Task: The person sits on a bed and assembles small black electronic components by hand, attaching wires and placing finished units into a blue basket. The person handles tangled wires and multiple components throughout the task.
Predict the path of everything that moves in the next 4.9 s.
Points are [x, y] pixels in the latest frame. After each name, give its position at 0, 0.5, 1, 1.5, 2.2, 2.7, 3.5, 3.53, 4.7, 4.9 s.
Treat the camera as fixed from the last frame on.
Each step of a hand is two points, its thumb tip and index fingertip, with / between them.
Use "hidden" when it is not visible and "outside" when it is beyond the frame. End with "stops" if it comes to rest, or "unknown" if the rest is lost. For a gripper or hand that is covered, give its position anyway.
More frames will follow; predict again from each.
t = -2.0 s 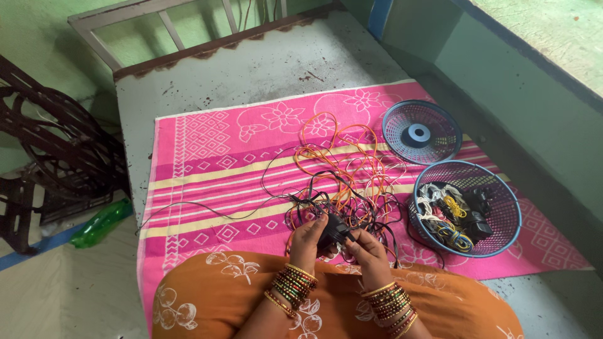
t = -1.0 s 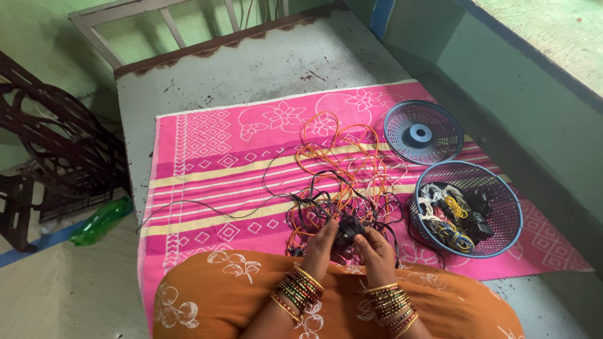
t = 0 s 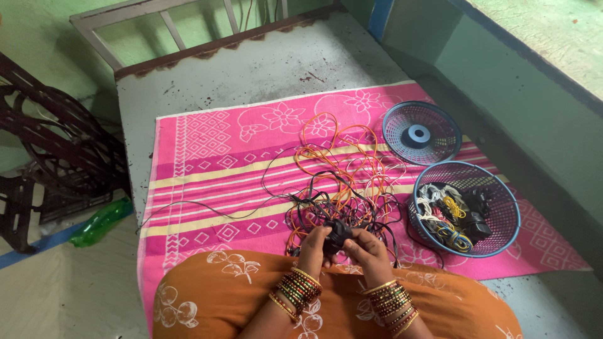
black power adapter with cord: [337, 235] [331, 237] [331, 241] [336, 239] [343, 247] [340, 250] [340, 255] [340, 255] [340, 230] [341, 231]
left hand: [325, 227]/[334, 235] [317, 224]/[333, 237] [320, 220]/[334, 243] [325, 217]/[333, 237] [340, 240]/[347, 246] [334, 237]/[344, 248] [337, 236]/[350, 256] [337, 237]/[350, 256] [345, 235]/[332, 221] [345, 236]/[334, 224]
right hand: [348, 242]/[345, 236] [348, 241]/[349, 244] [344, 248]/[344, 227] [344, 245]/[341, 235] [357, 249]/[353, 245] [358, 252]/[354, 248] [354, 261]/[352, 231] [354, 263]/[351, 231] [352, 240]/[348, 235] [353, 242]/[349, 237]

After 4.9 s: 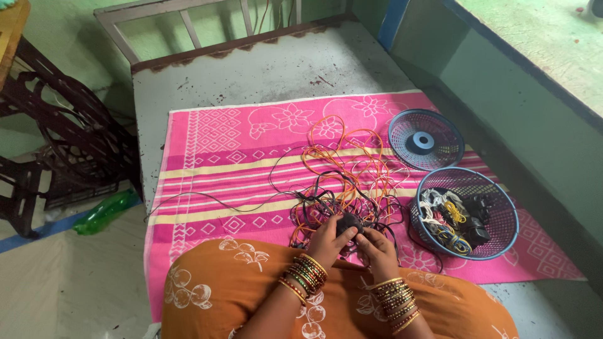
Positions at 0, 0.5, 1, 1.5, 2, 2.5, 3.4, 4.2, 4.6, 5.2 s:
black power adapter with cord: [349, 225] [347, 225] [345, 225] [345, 230] [344, 238] [350, 229] [347, 231] [310, 205] stops
left hand: [354, 229]/[343, 218] [337, 218]/[345, 224] [334, 214]/[345, 229] [334, 214]/[349, 232] [337, 217]/[351, 238] [349, 226]/[352, 226] [345, 225]/[352, 225] [307, 202]/[314, 199] [299, 198]/[309, 200] [301, 198]/[308, 198]
right hand: [360, 236]/[356, 232] [362, 234]/[358, 235] [360, 237]/[359, 242] [362, 236]/[360, 240] [359, 244]/[349, 230] [363, 234]/[356, 232] [360, 238]/[355, 230] [361, 235]/[358, 230] [358, 239]/[363, 236] [373, 237]/[366, 239]

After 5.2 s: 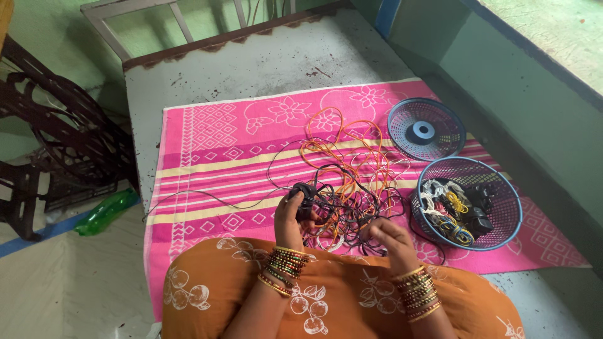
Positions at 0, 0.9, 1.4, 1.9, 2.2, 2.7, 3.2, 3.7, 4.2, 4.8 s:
black power adapter with cord: [302, 201] [339, 216] [344, 226] [345, 237] [348, 241] [351, 238] [349, 229] [344, 226] [345, 228] [348, 235]
left hand: [297, 194]/[305, 194] [344, 217]/[343, 207] [341, 218]/[348, 219] [338, 215]/[354, 232] [344, 218]/[357, 248] [337, 213]/[354, 225] [347, 219]/[351, 221] [336, 210]/[348, 216] [338, 211]/[350, 220] [344, 216]/[357, 233]
right hand: [372, 231]/[366, 233] [360, 232]/[357, 236] [360, 231]/[361, 238] [362, 237]/[353, 215] [366, 245]/[353, 226] [364, 245]/[354, 226] [358, 236]/[350, 223] [360, 232]/[363, 239] [358, 233]/[358, 240] [365, 233]/[364, 219]

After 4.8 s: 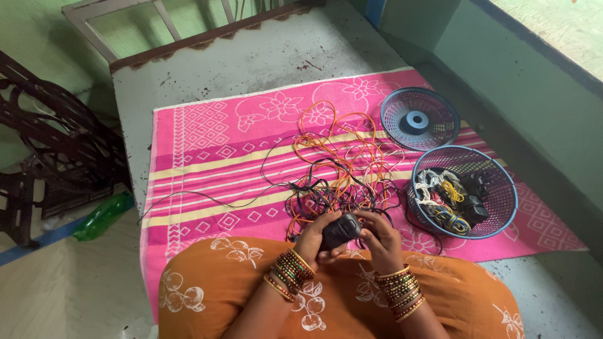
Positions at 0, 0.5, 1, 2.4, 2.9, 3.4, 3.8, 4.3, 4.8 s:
black power adapter with cord: [340, 231] [340, 227] [339, 222] [324, 217] [333, 224] [335, 228] [344, 242] [333, 222] [329, 222]
left hand: [335, 212]/[349, 228] [326, 206]/[338, 214] [346, 218]/[340, 223] [333, 209]/[324, 220] [326, 207]/[332, 225] [330, 208]/[343, 223] [347, 223]/[346, 245] [331, 209]/[332, 227] [318, 205]/[330, 216]
right hand: [358, 228]/[357, 214] [354, 230]/[355, 227] [355, 227]/[355, 226] [352, 233]/[355, 228] [349, 233]/[348, 230] [354, 232]/[355, 227] [367, 236]/[366, 230] [352, 235]/[353, 228] [344, 235]/[344, 227]

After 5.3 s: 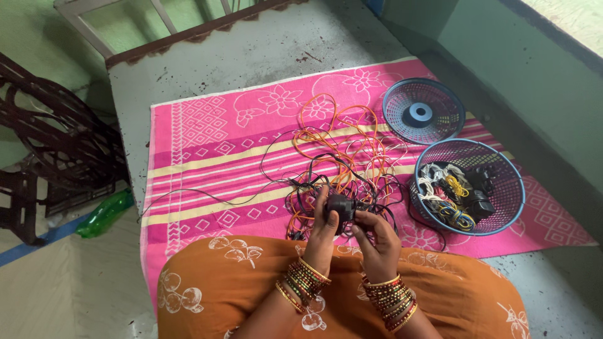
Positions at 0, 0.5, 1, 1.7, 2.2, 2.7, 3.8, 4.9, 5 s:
black power adapter with cord: [339, 210] [345, 228] [339, 215] [342, 215] [341, 212] [343, 218] [340, 226] [366, 211] [399, 196]
left hand: [330, 212]/[327, 190] [340, 211]/[345, 211] [337, 212]/[339, 204] [345, 220]/[341, 202] [331, 211]/[335, 197] [329, 215]/[338, 203] [326, 215]/[343, 210] [339, 205]/[341, 199] [331, 200]/[338, 198]
right hand: [354, 227]/[359, 214] [353, 231]/[354, 222] [361, 228]/[361, 218] [372, 223]/[368, 219] [360, 228]/[361, 214] [359, 232]/[364, 219] [352, 234]/[359, 219] [357, 222]/[368, 201] [394, 202]/[400, 191]

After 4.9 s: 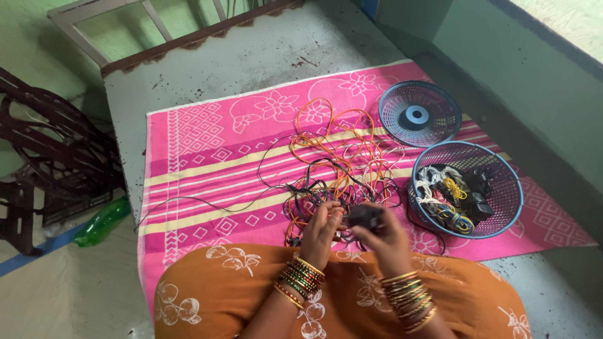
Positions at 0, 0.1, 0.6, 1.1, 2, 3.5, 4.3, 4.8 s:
black power adapter with cord: [364, 218] [396, 202] [430, 184] [424, 189] stops
tangle of orange and black wires: [340, 178] [340, 178] [340, 178] [340, 178] [333, 192] [335, 187] stops
left hand: [336, 213]/[338, 206] [328, 208]/[335, 205] [286, 203]/[301, 200] [287, 202]/[302, 202] [325, 223]/[322, 221] [328, 256]/[329, 250] [333, 276]/[332, 273] [343, 273]/[328, 263]
right hand: [355, 230]/[365, 208] [391, 208]/[397, 196] [419, 193]/[438, 178] [418, 201]/[428, 181] [327, 254]/[328, 240] [343, 264]/[342, 256] [329, 257]/[325, 253] [336, 223]/[338, 198]

